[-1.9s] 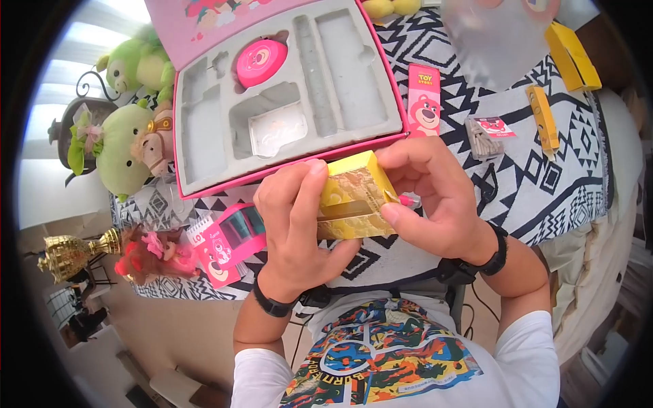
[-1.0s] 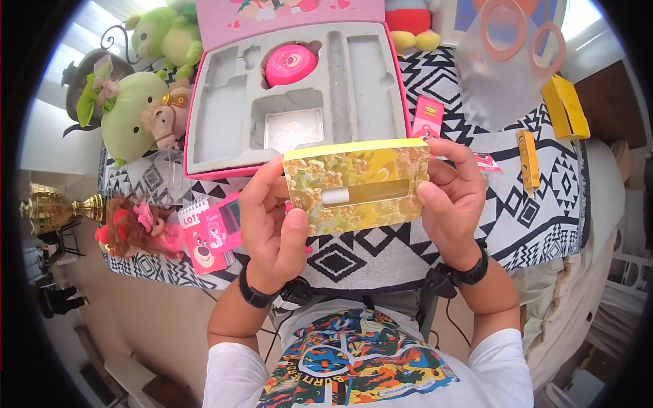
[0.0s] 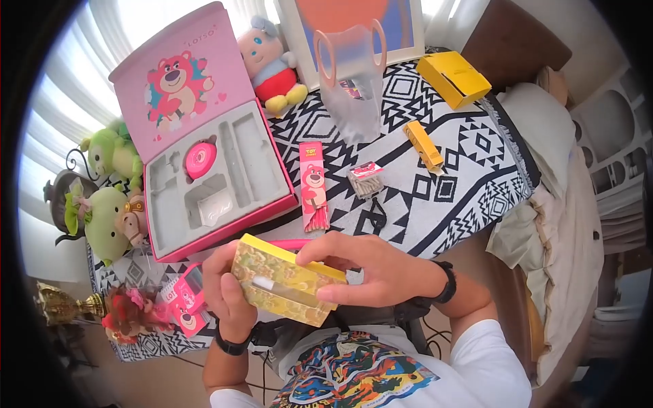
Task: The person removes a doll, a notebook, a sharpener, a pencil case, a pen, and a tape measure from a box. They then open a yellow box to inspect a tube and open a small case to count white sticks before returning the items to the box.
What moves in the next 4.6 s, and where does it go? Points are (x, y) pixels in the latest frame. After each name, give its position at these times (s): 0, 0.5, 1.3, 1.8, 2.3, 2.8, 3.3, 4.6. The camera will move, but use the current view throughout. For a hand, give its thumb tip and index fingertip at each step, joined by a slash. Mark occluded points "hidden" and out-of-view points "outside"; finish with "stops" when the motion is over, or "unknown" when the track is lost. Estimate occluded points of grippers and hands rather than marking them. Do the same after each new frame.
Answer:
yellow floral box with window: (286, 280) (376, 34) hidden hidden hidden (359, 96) stops
narrow yellow carton: (422, 145) (422, 145) (422, 145) (422, 145) (422, 145) (422, 145) (432, 145) (274, 282)
left hand: (224, 280)/(230, 244) (254, 257)/(267, 232) (274, 262)/(274, 244) (273, 263)/(274, 246) (269, 258)/(277, 244) (272, 253)/(278, 249) (271, 246)/(279, 246) (249, 298)/(226, 269)
right hand: (325, 299)/(295, 252) (389, 35)/outside (362, 75)/(362, 65) (356, 83)/(362, 74) (351, 75)/(358, 68) (445, 129)/(451, 104) (438, 162)/(446, 147) (314, 293)/(313, 264)

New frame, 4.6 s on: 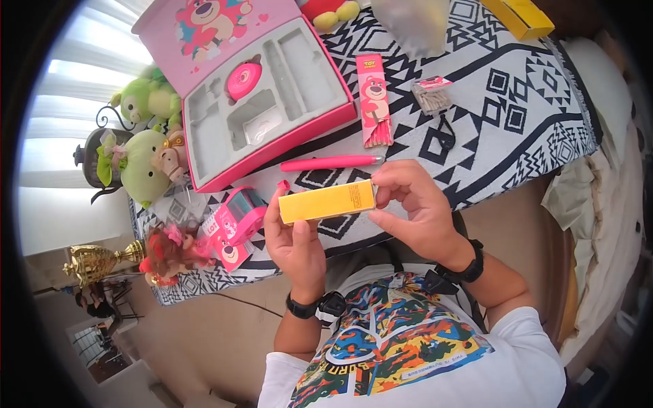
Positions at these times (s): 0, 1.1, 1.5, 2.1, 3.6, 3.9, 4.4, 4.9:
narrow yellow carton: (328, 202) outside outside hidden (304, 227) (308, 226) (317, 225) (324, 229)
left hand: (297, 222)/(272, 190) (321, 237)/(324, 200) (338, 235)/(341, 216) (344, 234)/(343, 217) (338, 231)/(317, 203) (339, 230)/(316, 200) (333, 234)/(308, 205) (330, 239)/(312, 217)
right hand: (374, 216)/(375, 179) outside outside outside outside outside unknown

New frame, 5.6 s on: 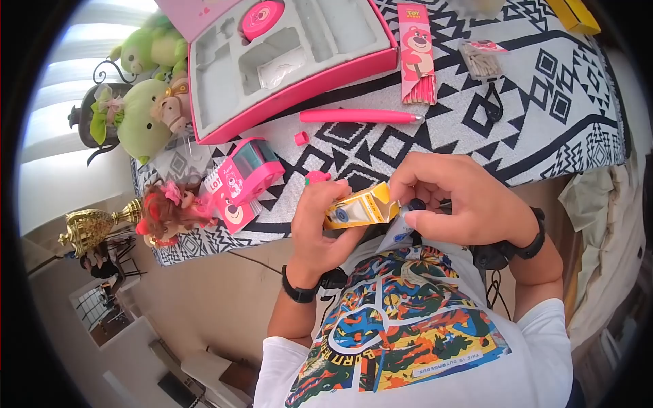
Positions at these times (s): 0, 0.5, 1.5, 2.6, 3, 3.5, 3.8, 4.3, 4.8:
narrow yellow carton: (361, 208) (363, 206) (365, 204) (376, 196) (369, 190) (379, 191) (379, 179) (429, 151) (407, 141)
silver cream tube: (401, 228) (402, 228) (434, 182) (415, 178) (386, 182) hidden hidden hidden hidden
left hand: (359, 221)/(342, 186) (370, 223)/(379, 202) (364, 217)/(359, 164) (381, 219)/(365, 178) (374, 208)/(360, 167) (383, 214)/(368, 170) (377, 203)/(367, 160) (389, 206)/(340, 147) (380, 188)/(374, 162)
right hand: (414, 219)/(402, 198) (414, 234)/(403, 216) (474, 175)/(478, 152) (430, 172)/(433, 157) (430, 179)/(413, 152) (423, 184)/(418, 164) (414, 175)/(409, 148) (474, 125)/(452, 110) (461, 122)/(431, 107)

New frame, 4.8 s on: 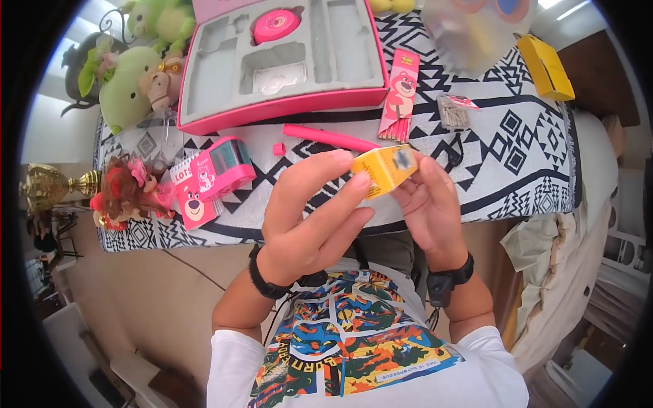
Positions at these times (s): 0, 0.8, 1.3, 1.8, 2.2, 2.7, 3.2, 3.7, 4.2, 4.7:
narrow yellow carton: (385, 169) outside outside (547, 17) (543, 33) (447, 178) (432, 184) (411, 191) (468, 67) outside
left hand: (357, 205)/(364, 179) (459, 161)/(480, 69) unknown
right hand: (430, 161)/(406, 145) (562, 20)/(544, 8) (577, 21)/(567, 17) (571, 49)/(553, 29) (571, 72)/(558, 48) (485, 184)/(479, 144) (476, 183)/(473, 139) (455, 183)/(449, 137) (478, 132)/(477, 77) (509, 5)/(510, 1)

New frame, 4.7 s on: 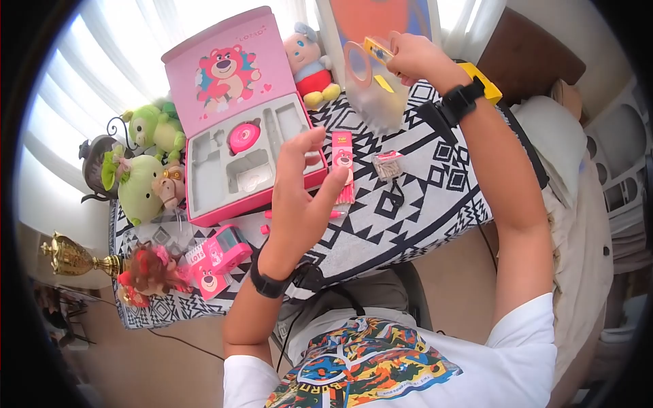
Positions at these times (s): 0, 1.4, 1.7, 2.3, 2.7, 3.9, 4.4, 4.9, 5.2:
pink pencil sharpener: (223, 251) (223, 251) (223, 251) (228, 257) (291, 279) (245, 159) (240, 169) stops
left hand: (341, 168)/(320, 131) (256, 291)/(238, 275) (229, 273)/(198, 248) (239, 277)/(209, 242) (301, 309)/(272, 250) (224, 192)/(200, 172) (228, 194)/(221, 183) (230, 192)/(227, 184) (231, 191)/(227, 184)
right hand: (392, 63)/(396, 56) (406, 25)/(403, 25) (415, 195)/(409, 195) (347, 272)/(343, 266) (314, 297)/(301, 238) (254, 175)/(242, 136) (250, 184)/(236, 151) (251, 184)/(240, 152) (252, 186)/(242, 152)

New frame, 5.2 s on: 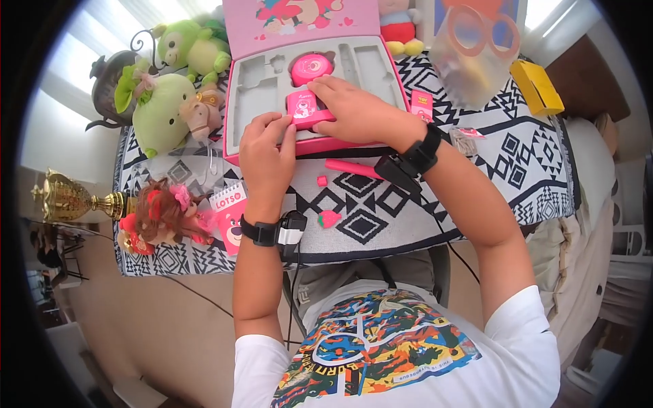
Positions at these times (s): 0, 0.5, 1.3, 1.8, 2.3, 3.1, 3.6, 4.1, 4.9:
pink Lotso notebook: (231, 216) (231, 216) (231, 216) (231, 216) (238, 215) (251, 210) stops
small red and white figurine: (133, 238) (133, 238) (133, 238) (133, 238) (133, 238) (133, 238) (133, 238) (137, 236) (102, 199)
left hand: (292, 127)/(288, 119) (308, 130)/(306, 114) (274, 229)/(272, 221) (256, 247)/(245, 244) (259, 246)/(238, 233) (262, 232)/(235, 218) (131, 250)/(119, 255) (132, 237)/(124, 238) (102, 209)/(69, 183)
right hand: (317, 127)/(312, 84) (316, 128)/(318, 101) (409, 230)/(406, 222) (393, 223)/(396, 228) (384, 227)/(391, 230) (385, 228)/(390, 231) (390, 224)/(395, 230) (370, 227)/(376, 236) (369, 234)/(376, 239)

